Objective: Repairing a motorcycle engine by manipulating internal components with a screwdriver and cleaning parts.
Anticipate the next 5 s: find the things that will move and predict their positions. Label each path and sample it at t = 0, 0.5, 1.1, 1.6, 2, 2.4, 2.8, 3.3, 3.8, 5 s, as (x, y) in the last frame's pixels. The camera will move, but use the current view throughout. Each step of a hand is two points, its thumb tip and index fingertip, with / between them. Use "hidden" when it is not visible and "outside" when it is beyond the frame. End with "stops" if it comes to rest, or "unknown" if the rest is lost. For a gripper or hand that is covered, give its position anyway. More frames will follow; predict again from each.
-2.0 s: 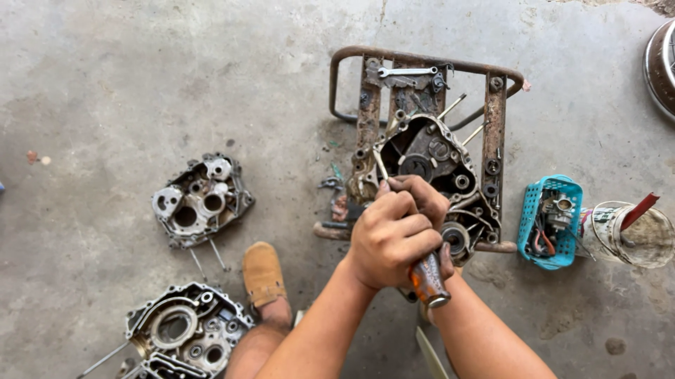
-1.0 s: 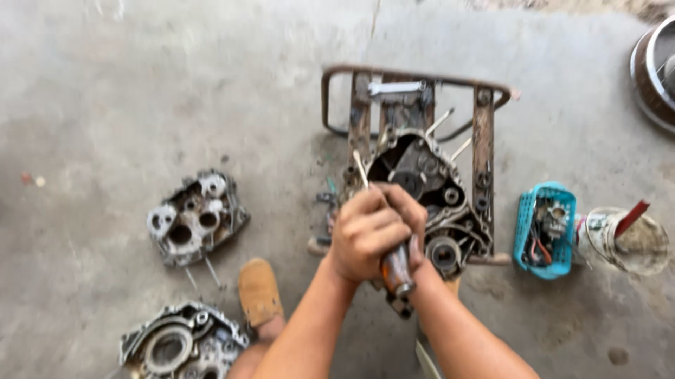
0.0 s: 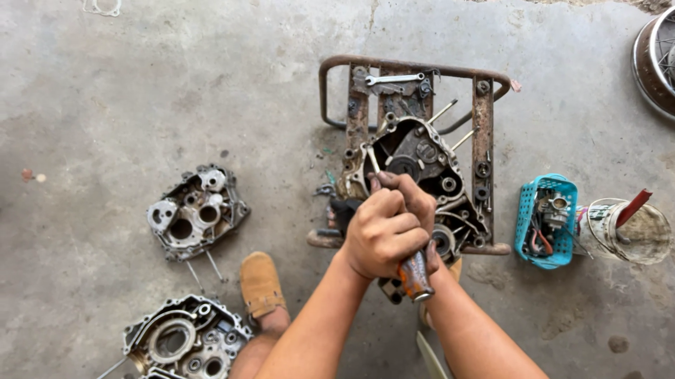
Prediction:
orange-handled screwdriver: (401, 242) (403, 240) (403, 236) (424, 228) (427, 214) (427, 221) (420, 226) (417, 237) (443, 228) (433, 262)
engine crankcase half with dark cavity: (415, 193) (415, 193) (415, 193) (415, 193) (415, 193) (404, 201) (402, 200) (408, 208) (403, 213) (403, 199)
black cleaning rag: (343, 212) (343, 212) (343, 212) (343, 212) hidden hidden hidden hidden hidden (318, 199)
left hand: (432, 268)/(418, 244) (429, 263)/(417, 239) (432, 255)/(420, 236) (456, 233)/(450, 225) (393, 196)/(387, 154) (366, 144)/(364, 142) (359, 146)/(352, 146) (373, 151)/(371, 151) (374, 180)/(369, 174) (383, 187)/(377, 172)
right hand: (381, 193)/(376, 198) (380, 191)/(377, 192) (379, 189)/(380, 186) (386, 180)/(393, 174) (398, 172)/(398, 168) (392, 182)/(392, 174) (391, 184)/(392, 177) (393, 194)/(399, 188) (415, 187)/(410, 189) (425, 221)/(419, 195)

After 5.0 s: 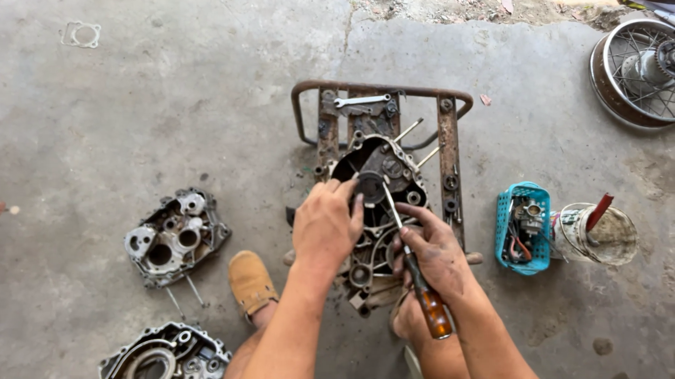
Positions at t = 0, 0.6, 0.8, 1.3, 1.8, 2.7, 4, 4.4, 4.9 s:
orange-handled screwdriver: (416, 272) (399, 296) (416, 283) (438, 293) (442, 258) (470, 241) (440, 157) (466, 188) (466, 188)
black cleaning rag: (292, 216) (375, 221) (398, 211) (409, 217) (395, 210) (457, 191) (452, 201) (459, 194) (521, 224)
left hand: (361, 200)/(356, 186) (379, 193)/(349, 153) (388, 203)/(391, 216) (412, 198)/(415, 196) (403, 223)/(383, 209) (463, 214)/(448, 185) (457, 209)/(452, 177) (456, 198)/(455, 177) (479, 194)/(465, 210)
right hand: (406, 232)/(400, 206) (380, 222)/(376, 219) (419, 184)/(406, 201) (410, 223)/(407, 217) (434, 203)/(434, 186) (441, 196)/(438, 172) (437, 205)/(443, 196) (460, 184)/(454, 176) (560, 200)/(539, 206)

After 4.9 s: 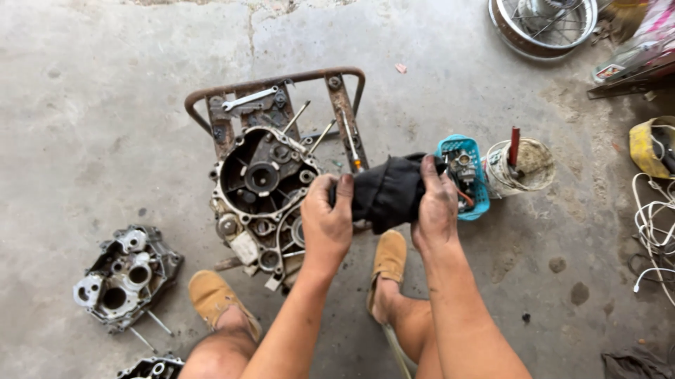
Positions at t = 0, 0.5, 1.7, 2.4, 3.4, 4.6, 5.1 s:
black cleaning rag: (387, 193) (404, 231) (385, 245) (322, 231) (327, 242) (342, 236) (334, 240)
left hand: (346, 175)/(348, 192) (379, 202)/(376, 196) (383, 223)/(392, 234) (320, 249)/(315, 202) (296, 270)/(297, 255) (318, 267)/(293, 209) (317, 266)/(298, 208)
right hand: (433, 156)/(421, 166) (432, 211)/(431, 202) (391, 225)/(385, 228) (324, 217)/(329, 216) (336, 223)/(342, 210) (349, 224)/(346, 220) (326, 235)/(330, 233)

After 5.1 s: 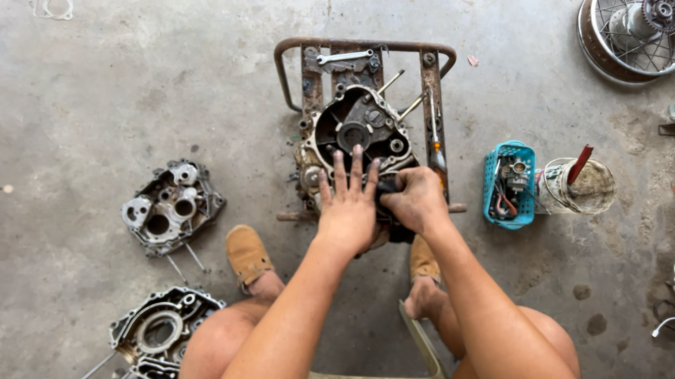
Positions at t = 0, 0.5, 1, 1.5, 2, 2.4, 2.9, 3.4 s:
engine crankcase half with dark cavity: (359, 160) (359, 160) (359, 160) (356, 158) (359, 159) (358, 162) (367, 166) (365, 180)
black cleaning rag: (394, 205) (398, 198) (397, 172) (388, 194) (405, 199) (381, 207) (422, 180) (427, 204)
left hand: (374, 225)/(372, 165) (376, 223)/(372, 163) (395, 160)/(392, 129) (366, 183)/(363, 171) (361, 183)/(354, 165) (344, 177)/(330, 149) (345, 164)/(303, 134) (338, 161)/(298, 153)
right hand: (388, 200)/(393, 198) (396, 190)/(405, 187) (393, 159)/(398, 162) (383, 197)/(382, 180) (398, 173)/(393, 159) (372, 174)/(368, 159) (405, 151)/(424, 132) (396, 162)/(398, 171)

